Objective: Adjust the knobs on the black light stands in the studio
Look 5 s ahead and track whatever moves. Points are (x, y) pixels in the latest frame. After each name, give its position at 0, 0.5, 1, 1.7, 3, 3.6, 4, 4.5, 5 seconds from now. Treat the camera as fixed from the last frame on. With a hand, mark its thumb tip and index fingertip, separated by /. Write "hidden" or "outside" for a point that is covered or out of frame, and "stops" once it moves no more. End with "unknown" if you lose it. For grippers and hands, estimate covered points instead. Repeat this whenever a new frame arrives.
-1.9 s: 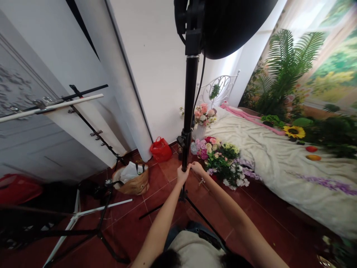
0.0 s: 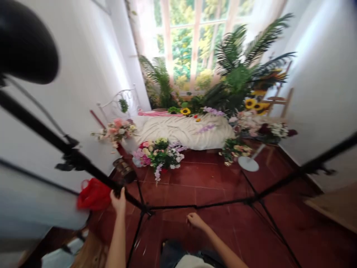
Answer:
black light stand with dome reflector lamp: (78, 160) (164, 193) hidden hidden hidden hidden hidden hidden hidden
black light stand with ZHEYU LED light: (315, 164) (315, 164) (315, 164) outside outside outside outside outside outside
left hand: (129, 184)/(125, 184) (267, 249)/(261, 250) (345, 223)/(335, 224) outside outside outside outside outside outside/(356, 158)
right hand: (186, 217)/(187, 223) (291, 244)/(290, 251) (346, 243)/(340, 246) outside outside outside outside outside outside

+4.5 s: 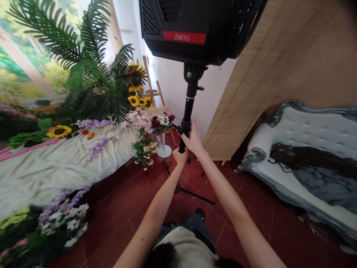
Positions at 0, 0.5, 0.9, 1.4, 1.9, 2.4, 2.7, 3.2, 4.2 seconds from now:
black light stand with ZHEYU LED light: (185, 127) (188, 115) (184, 134) (181, 147) (183, 148) (183, 150) stops
left hand: (187, 148)/(186, 152) (187, 156)/(183, 155) (187, 159)/(184, 156) (185, 161)/(183, 155) (186, 161)/(184, 157) (185, 157)/(184, 157) stops
right hand: (181, 132)/(186, 123) (181, 118)/(185, 112) (179, 137)/(184, 133) (178, 151)/(181, 146) (178, 150)/(181, 145) (191, 162)/(190, 157) (191, 158)/(189, 164) (191, 160)/(191, 162) (190, 161)/(196, 164)

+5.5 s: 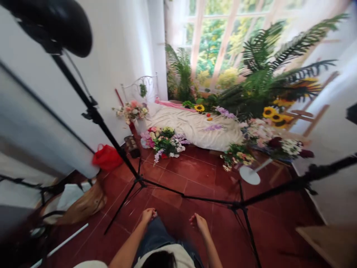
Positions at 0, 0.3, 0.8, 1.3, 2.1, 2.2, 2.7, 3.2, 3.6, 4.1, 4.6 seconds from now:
black light stand with dome reflector lamp: (96, 117) (96, 117) (97, 120) (105, 121) (106, 120) (106, 120) (105, 121) (104, 120) (104, 122) (103, 121) (100, 120)
left hand: (155, 208)/(155, 210) (142, 198)/(142, 201) (110, 146)/(108, 143) (115, 144)/(116, 146) stops
right hand: (193, 211)/(192, 218) (169, 202)/(169, 208) (130, 179)/(129, 184) (120, 151)/(116, 148) (120, 148)/(119, 147) (121, 149)/(120, 147) (121, 148)/(121, 148) (120, 149)/(119, 148) (123, 149)/(123, 149) (121, 148)/(119, 147) (122, 150)/(120, 144)

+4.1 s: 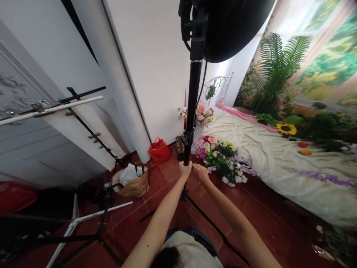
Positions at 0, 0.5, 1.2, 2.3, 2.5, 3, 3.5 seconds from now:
black light stand with dome reflector lamp: (189, 134) (187, 133) (191, 125) (186, 158) stops
left hand: (190, 161)/(190, 165) (191, 161)/(190, 165) (191, 166)/(190, 166) (188, 174)/(188, 171) (189, 174)/(188, 172) (190, 170)/(188, 168) (191, 170)/(188, 168)
right hand: (193, 169)/(190, 165) (196, 174)/(195, 164) (182, 135)/(189, 122) (186, 167)/(186, 161) (186, 167)/(186, 161) (191, 168)/(190, 162) (192, 157)/(193, 152)

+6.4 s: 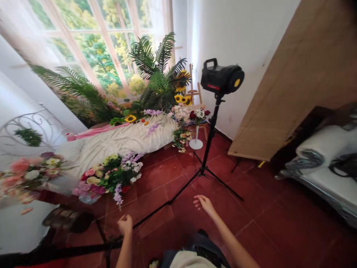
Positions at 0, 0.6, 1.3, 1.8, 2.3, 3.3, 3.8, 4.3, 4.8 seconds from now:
black light stand with ZHEYU LED light: (213, 121) (213, 121) (212, 120) (213, 119) (212, 120) (213, 119) (214, 116) (213, 117) (218, 101)
right hand: (197, 195)/(195, 199) (221, 150)/(217, 151) (217, 127)/(218, 127) (217, 129)/(218, 128) (219, 125)/(217, 132) (220, 119)/(222, 118) (211, 121)/(213, 113) (211, 119)/(213, 116) (213, 101)/(216, 97)

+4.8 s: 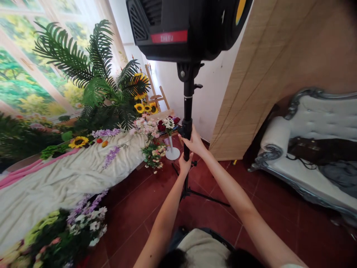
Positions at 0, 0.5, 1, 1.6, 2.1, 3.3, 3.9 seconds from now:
left hand: (192, 155)/(190, 155) (192, 154)/(190, 155) (193, 155)/(191, 156) (193, 155)/(191, 157) (193, 154)/(191, 157) (197, 182)/(193, 178) outside
right hand: (181, 137)/(185, 129) (183, 139)/(187, 128) (198, 170)/(194, 164) (195, 161)/(194, 162) (196, 166)/(196, 162) (199, 164)/(197, 164) unknown

